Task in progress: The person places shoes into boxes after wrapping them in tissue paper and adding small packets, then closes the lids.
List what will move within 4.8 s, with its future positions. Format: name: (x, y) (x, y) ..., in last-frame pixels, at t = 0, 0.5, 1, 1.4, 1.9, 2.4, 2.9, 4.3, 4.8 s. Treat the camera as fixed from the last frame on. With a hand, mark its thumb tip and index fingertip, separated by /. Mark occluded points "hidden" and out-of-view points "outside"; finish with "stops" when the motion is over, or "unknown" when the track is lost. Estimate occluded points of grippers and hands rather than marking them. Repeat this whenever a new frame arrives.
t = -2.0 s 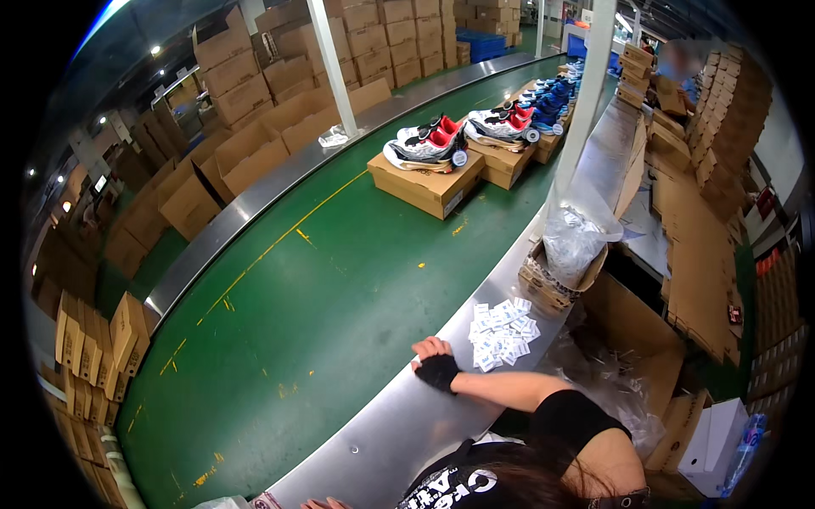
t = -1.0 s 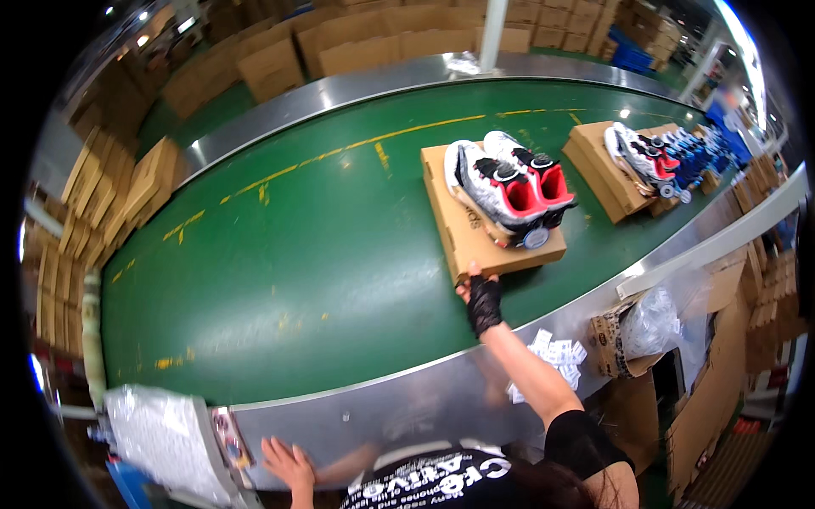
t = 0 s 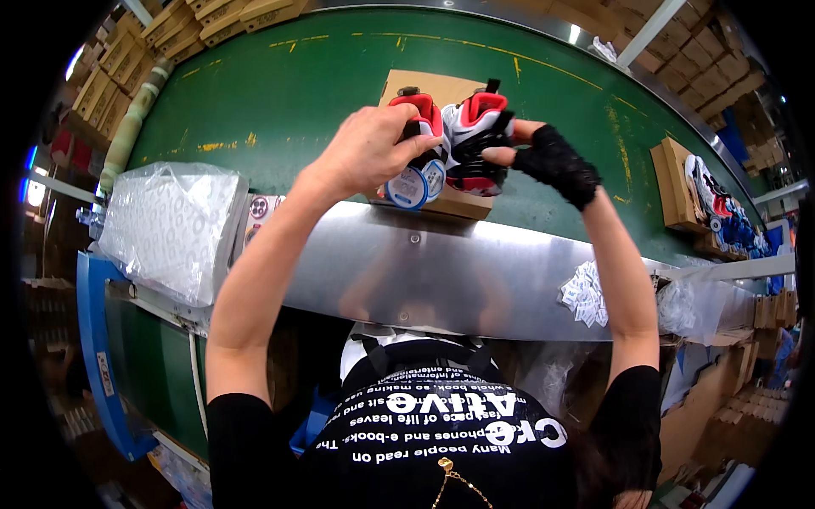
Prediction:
brown cardboard shoebox: (436, 140) (436, 140) (436, 140) (415, 135) (467, 146) (446, 147) stops
white, black and red sneaker with tag: (414, 134) (312, 182) (318, 269) (325, 279) stops
white, black and red sneaker: (478, 140) (435, 174) (382, 259) (393, 267) stops
patterned white tissue sheet: hidden hidden hidden hidden hidden hidden (167, 233) (421, 140) (411, 143)
left hand: (429, 141)/(416, 133) (337, 236)/(313, 219) (367, 309)/(354, 301) (336, 180)/(319, 175) (325, 182)/(327, 182) (280, 213)/(274, 202) (213, 261)/(214, 261) (335, 195)/(335, 143) (262, 152)/(266, 155)
right hand: (489, 157)/(486, 135) (476, 193)/(453, 148) (431, 291)/(419, 283) (414, 207)/(412, 167) (517, 205)/(523, 201) (585, 264)/(594, 262) (443, 175)/(453, 135) (599, 201)/(619, 217) (473, 234)/(484, 210)

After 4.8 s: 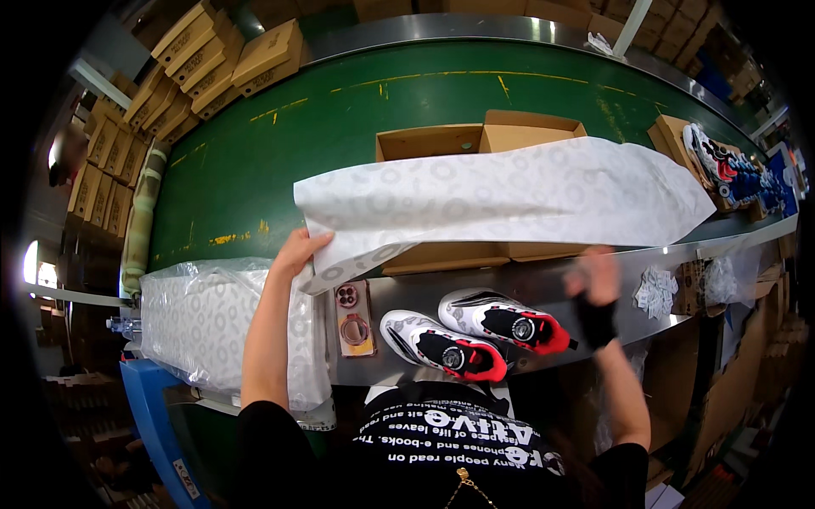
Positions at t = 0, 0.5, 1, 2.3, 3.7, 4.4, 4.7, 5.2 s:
brown cardboard shoebox: (478, 143) (478, 143) (478, 143) (478, 143) (478, 143) (382, 191) (366, 187) (161, 365)
white, black and red sneaker with tag: (443, 347) (421, 332) (460, 194) hidden hidden hidden hidden hidden
white, black and red sneaker: (506, 323) (506, 323) (506, 323) (498, 320) (382, 176) hidden hidden hidden
patterned white tissue sheet: (497, 201) (453, 181) (411, 198) (429, 193) (444, 186) hidden hidden hidden
left hand: (329, 232)/(328, 233) (308, 197)/(299, 204) (269, 187)/(260, 202) (432, 242)/(422, 206) (362, 192)/(356, 190) (353, 229)/(355, 231) (318, 201)/(348, 205) (172, 398)/(187, 368)
right hand: (574, 279)/(583, 258) (461, 370)/(473, 367) (469, 213)/(472, 211) (524, 345)/(537, 292) (515, 309)/(522, 293) (458, 247)/(440, 233) (456, 206)/(429, 178) (467, 227)/(459, 204)

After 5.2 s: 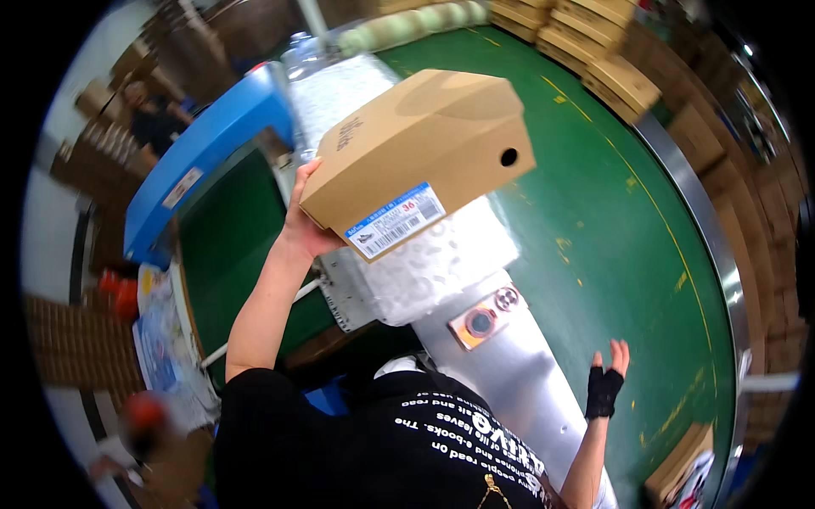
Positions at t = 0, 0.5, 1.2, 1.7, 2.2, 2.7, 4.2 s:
brown cardboard shoebox: (418, 159) (246, 235) hidden hidden hidden hidden hidden
brown cardboard shoebox: (679, 464) (679, 464) (674, 442) (647, 402) (647, 402) (647, 402) (629, 362)
white, black and red sneaker with tag: (694, 484) (694, 484) (694, 484) (694, 484) (643, 424) (560, 411) (510, 369)
white, black and red sneaker: hidden hidden (693, 463) (693, 463) (625, 411) (538, 398) (538, 407)
left hand: (321, 162)/(367, 166) (268, 211)/(277, 225) (436, 268)/(425, 252) (618, 439)/(640, 422) (643, 450)/(651, 431) (501, 420)/(508, 405) (557, 344)/(566, 329)
right hand: (601, 356)/(615, 342) (594, 383)/(607, 375) (659, 453)/(650, 455) (610, 464)/(618, 457) (662, 466)/(665, 463) (521, 450)/(531, 442) outside/(585, 508)

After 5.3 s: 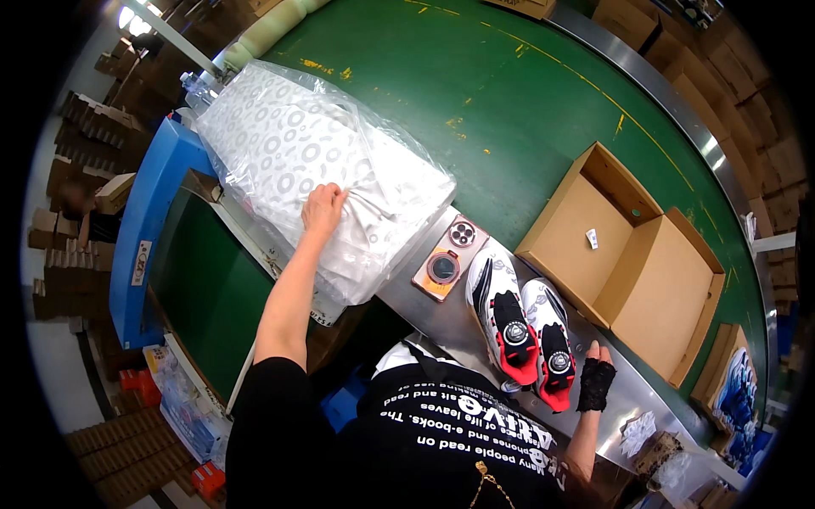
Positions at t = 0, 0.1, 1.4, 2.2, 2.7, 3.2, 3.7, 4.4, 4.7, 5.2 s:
brown cardboard shoebox: (627, 261) (627, 261) (627, 261) (627, 261) (627, 261) (627, 261) (627, 261) (613, 207) (561, 195) (540, 164)
white, black and red sneaker with tag: (502, 314) (502, 314) (502, 314) (617, 226) (532, 236) hidden hidden hidden hidden hidden
white, black and red sneaker: (549, 344) (549, 344) (549, 344) (549, 344) (549, 344) (549, 344) (539, 338) (591, 197) hidden hidden
patterned white tissue sheet: (329, 172) (327, 173) (637, 261) (634, 237) (657, 257) (630, 232) (629, 210) (629, 210) hidden hidden
left hand: (345, 194)/(334, 193) (324, 179)/(319, 182) (526, 170)/(500, 175) (490, 137)/(487, 128) (576, 193)/(578, 200) (555, 233)/(554, 226) (511, 324)/(555, 296) (567, 187)/(562, 198) (514, 174)/(506, 180) (463, 118)/(490, 138)
right hand: (592, 343)/(590, 354) (590, 351)/(590, 360) (670, 393)/(685, 401) (604, 270)/(604, 265) (603, 254)/(616, 247) (590, 370)/(590, 371) (577, 342)/(560, 356) (591, 286)/(613, 277) (580, 288)/(581, 253) (632, 245)/(641, 209)

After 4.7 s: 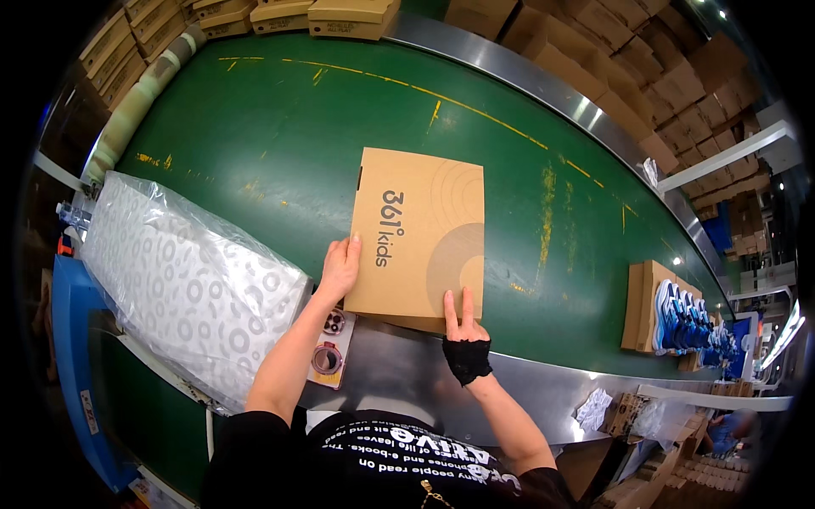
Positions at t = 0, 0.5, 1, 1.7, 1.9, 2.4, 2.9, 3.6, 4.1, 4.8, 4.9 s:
brown cardboard shoebox: (418, 237) (372, 233) (137, 365) hidden hidden hidden hidden hidden hidden hidden hidden
brown cardboard shoebox: (643, 308) (643, 308) (643, 308) (643, 308) (643, 308) (618, 305) (567, 292) (567, 292) (547, 285) (531, 277) (532, 275)
blue sneaker with tag: (665, 317) (665, 317) (665, 317) (665, 317) (665, 317) (665, 317) (583, 306) (530, 378) (420, 406) stops
blue sneaker: (681, 319) (681, 319) (681, 319) (681, 319) (681, 319) (681, 319) (592, 305) (550, 359) (446, 387) stops
small white packet: hidden hidden hidden hidden (467, 376) (479, 372) hidden hidden hidden (467, 327) (466, 331)
left hand: (358, 239)/(356, 242) (273, 224)/(314, 225) (128, 429)/(136, 400) (419, 345)/(441, 349) (468, 362)/(474, 372) (486, 357)/(487, 348) (559, 299)/(570, 279) (489, 354)/(494, 341) (418, 371)/(415, 353) (481, 325)/(474, 311) (456, 319)/(449, 305)
right hand: (464, 325)/(452, 295) (484, 304)/(481, 270) (476, 331)/(471, 329) (416, 371)/(433, 348) (525, 361)/(541, 348) (599, 326)/(593, 330) (595, 317)/(605, 311) (571, 358)/(576, 357) (501, 335)/(515, 316) (571, 354)/(554, 352) (563, 361)/(548, 359)

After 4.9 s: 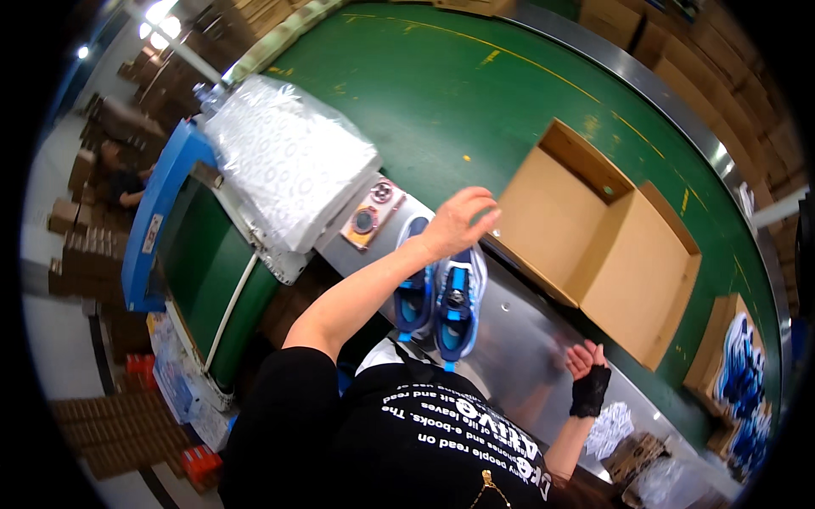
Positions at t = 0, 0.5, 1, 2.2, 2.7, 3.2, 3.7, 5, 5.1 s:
brown cardboard shoebox: (596, 242) (596, 242) (596, 242) (596, 242) (596, 242) (596, 242) (596, 242) (519, 185) (520, 187)
blue sneaker with tag: (413, 286) (413, 286) (413, 286) (413, 286) (441, 237) hidden hidden hidden hidden
blue sneaker: (458, 303) (458, 303) (458, 303) (458, 303) (458, 303) (458, 303) (491, 312) hidden hidden
patterned white tissue sheet: hidden (296, 155) (310, 112) (597, 238) (583, 218) (589, 212) (569, 198) hidden hidden
left hand: (489, 215)/(487, 203) (320, 185)/(312, 177) (299, 108)/(304, 112) (468, 142)/(469, 163) (461, 166)/(461, 160) (512, 192)/(524, 171) (501, 248)/(522, 217) (457, 158)/(461, 166) (463, 165)/(460, 172)
right hand: (601, 345)/(587, 340) (433, 306)/(443, 265) (462, 325)/(470, 277) (644, 393)/(667, 412) (452, 302)/(499, 256) (505, 198)/(513, 186) (476, 352)/(510, 312) (517, 255)/(515, 224) (519, 254)/(516, 218)

